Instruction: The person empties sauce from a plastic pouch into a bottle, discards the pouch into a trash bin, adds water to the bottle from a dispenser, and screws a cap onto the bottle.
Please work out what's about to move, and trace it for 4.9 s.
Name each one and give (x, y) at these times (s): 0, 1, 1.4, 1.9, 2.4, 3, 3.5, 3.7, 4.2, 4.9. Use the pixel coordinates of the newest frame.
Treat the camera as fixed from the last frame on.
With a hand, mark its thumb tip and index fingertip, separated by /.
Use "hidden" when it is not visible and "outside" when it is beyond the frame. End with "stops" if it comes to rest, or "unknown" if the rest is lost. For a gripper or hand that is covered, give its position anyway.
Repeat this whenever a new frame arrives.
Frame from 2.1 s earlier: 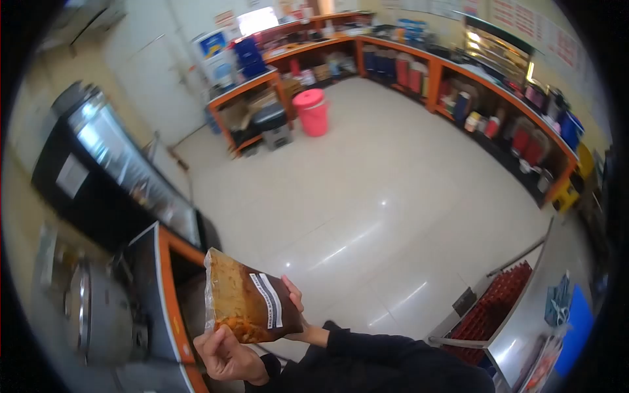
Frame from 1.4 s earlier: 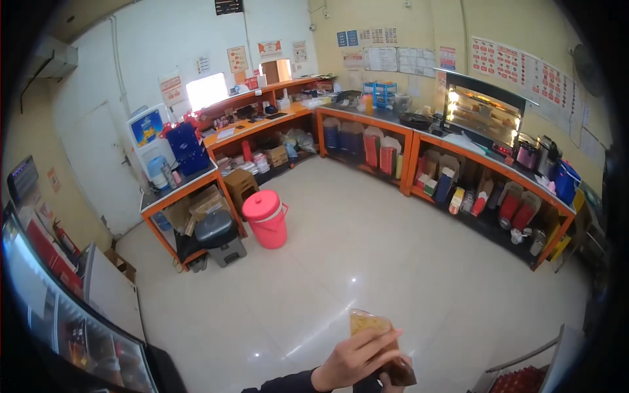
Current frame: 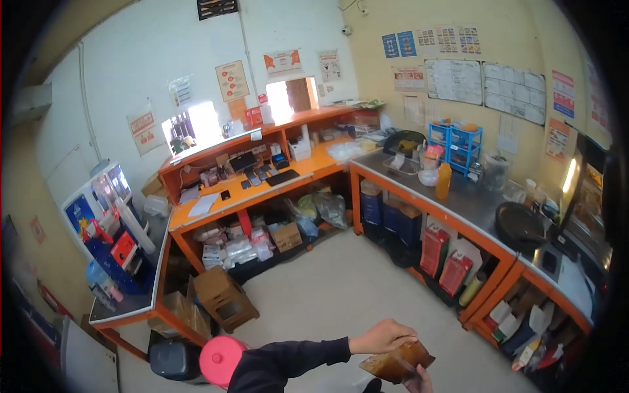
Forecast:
clear plastic sauce pouch: (398, 362) (434, 172) (431, 113) (422, 115) (426, 111) (437, 108) (451, 111) (463, 130) (470, 137) (464, 133)
orange plastic squeeze bottle: (443, 181) (443, 181) (443, 172) (454, 167) (443, 168) (451, 159) stops
left hand: (413, 340)/(415, 338) (436, 146)/(437, 148) (432, 104)/(432, 105) (421, 106)/(421, 107) (427, 102)/(427, 103) (442, 101)/(443, 103) (460, 97)/(461, 99) (462, 104)/(463, 108) (461, 120)/(462, 124) (450, 127)/(452, 128)
right hand: (416, 367)/(407, 358) (457, 184)/(447, 183) (434, 174)/(451, 171) (449, 172)/(458, 165) (437, 175)/(454, 170) (446, 170)/(459, 170) (474, 144)/(470, 139) (481, 145)/(479, 143) (487, 144)/(488, 146) (476, 129)/(477, 132)

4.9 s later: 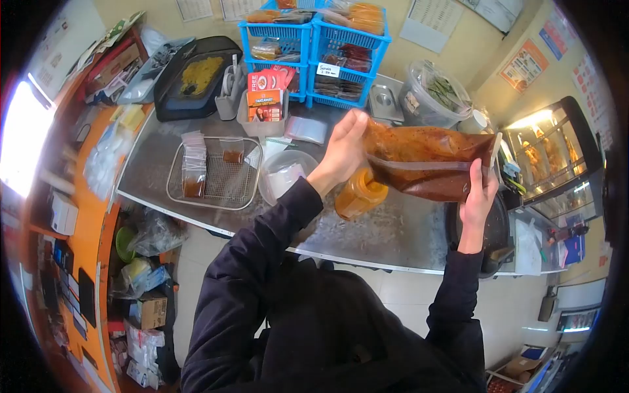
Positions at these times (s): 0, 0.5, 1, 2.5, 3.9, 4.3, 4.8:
clear plastic sauce pouch: (428, 162) (410, 155) (400, 148) (404, 155) (395, 151) (397, 153) (400, 161)
left hand: (362, 114)/(370, 122) (374, 150)/(371, 130) (394, 177)/(379, 131) (391, 157)/(388, 148) (389, 162)/(375, 142) (400, 197)/(385, 129) (396, 187)/(398, 145)
right hand: (476, 160)/(469, 155) (448, 136)/(443, 130) (398, 137)/(414, 110) (416, 136)/(413, 131) (406, 129)/(401, 124) (434, 126)/(418, 109) (453, 126)/(429, 147)

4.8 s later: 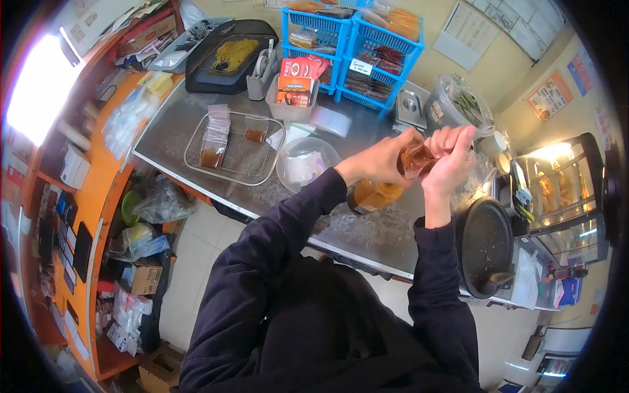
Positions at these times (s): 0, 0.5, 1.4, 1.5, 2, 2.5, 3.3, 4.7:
clear plastic sauce pouch: (420, 157) (426, 156) (434, 154) (431, 152) (436, 159) (437, 160) stops
left hand: (412, 183)/(420, 143) (415, 181)/(420, 145) (413, 178)/(407, 122) (412, 179)/(406, 124) (412, 184)/(415, 164) (413, 182)/(416, 162) (412, 183)/(414, 163) (391, 169)/(401, 163)
right hand: (474, 129)/(450, 146) (471, 121)/(450, 133) (440, 135)/(430, 143) (440, 133)/(430, 142) (450, 137)/(437, 149) (454, 141)/(440, 156) (461, 143)/(448, 160) (467, 144)/(455, 159)

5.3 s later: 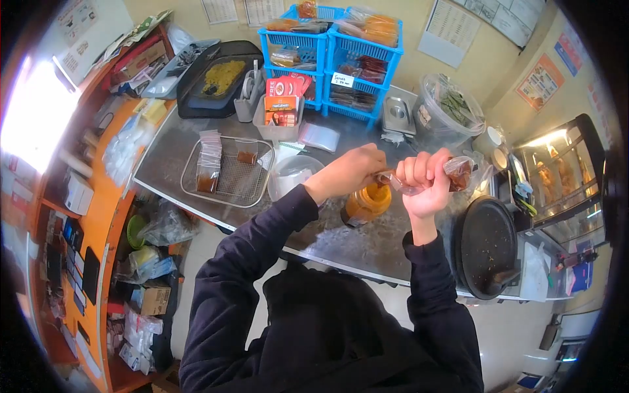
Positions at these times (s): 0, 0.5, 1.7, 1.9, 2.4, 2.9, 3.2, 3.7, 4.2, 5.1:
clear plastic sauce pouch: (423, 177) (422, 178) (416, 258) (419, 265) (406, 274) (406, 252) (414, 245) (405, 238) (404, 242) (413, 232)
left hand: (378, 180)/(382, 174) (378, 184)/(384, 172) (414, 258)/(418, 253) (410, 266)/(407, 264) (399, 275)/(392, 263) (365, 246)/(364, 250) (392, 261)/(393, 252) (396, 281)/(411, 269) (385, 276)/(395, 253) (386, 277)/(396, 262)
right hand: (443, 160)/(431, 174) (449, 161)/(435, 176) (435, 288)/(437, 270) (438, 266)/(431, 263) (431, 257)/(429, 255) (445, 230)/(444, 232) (442, 218)/(442, 220) (428, 209)/(431, 213) (419, 207)/(421, 209) (405, 262)/(424, 246)

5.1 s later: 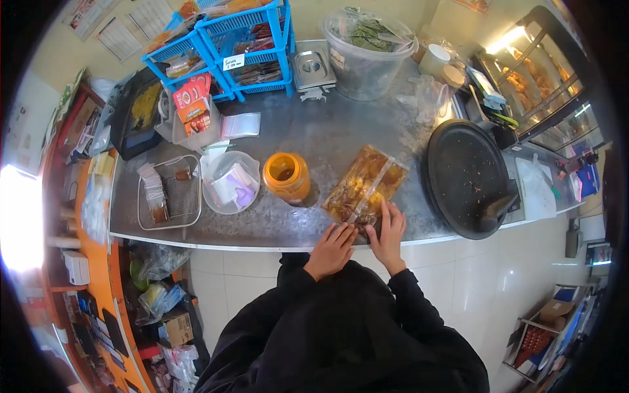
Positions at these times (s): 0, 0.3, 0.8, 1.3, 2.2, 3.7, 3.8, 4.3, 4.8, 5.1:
left hand: (351, 248)/(356, 228) (348, 248)/(354, 231) (345, 249)/(355, 236) (346, 249)/(355, 235) (347, 246)/(356, 234) (345, 249)/(356, 237) (344, 249)/(356, 236) (346, 249)/(355, 238) (336, 237)/(342, 220) (336, 237)/(341, 221)
right hand: (366, 227)/(383, 202) (361, 224)/(392, 196) (354, 229)/(372, 199) (372, 185)/(404, 162) (377, 205)/(406, 182) (325, 197)/(340, 155) (323, 196)/(342, 155) (325, 189)/(353, 153) (332, 187)/(365, 150) (347, 168)/(384, 136)

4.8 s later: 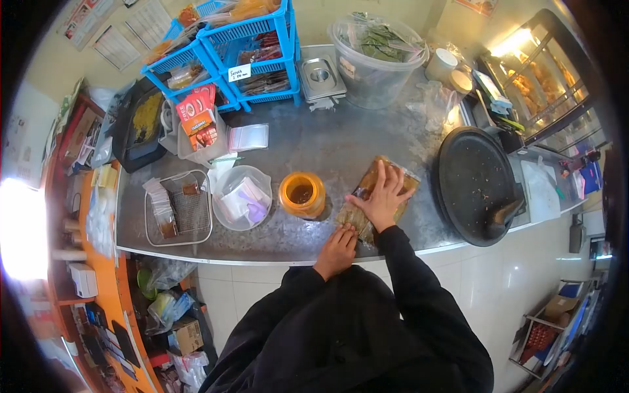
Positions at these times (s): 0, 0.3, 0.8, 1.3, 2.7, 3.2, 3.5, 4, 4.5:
left hand: (350, 249)/(356, 232) (350, 249)/(354, 233) (358, 255)/(369, 236) (359, 255)/(369, 236) (358, 254)/(367, 237) (358, 254)/(365, 238) (390, 234)/(395, 212) (394, 244)/(401, 221) (393, 238)/(396, 220)
right hand: (346, 200)/(378, 163) (360, 180)/(397, 147) (373, 193)/(408, 164) (390, 180)/(417, 156) (393, 213)/(381, 211) (420, 169)/(409, 176) (418, 206)/(415, 196) (405, 201)/(412, 177) (419, 181)/(417, 176)

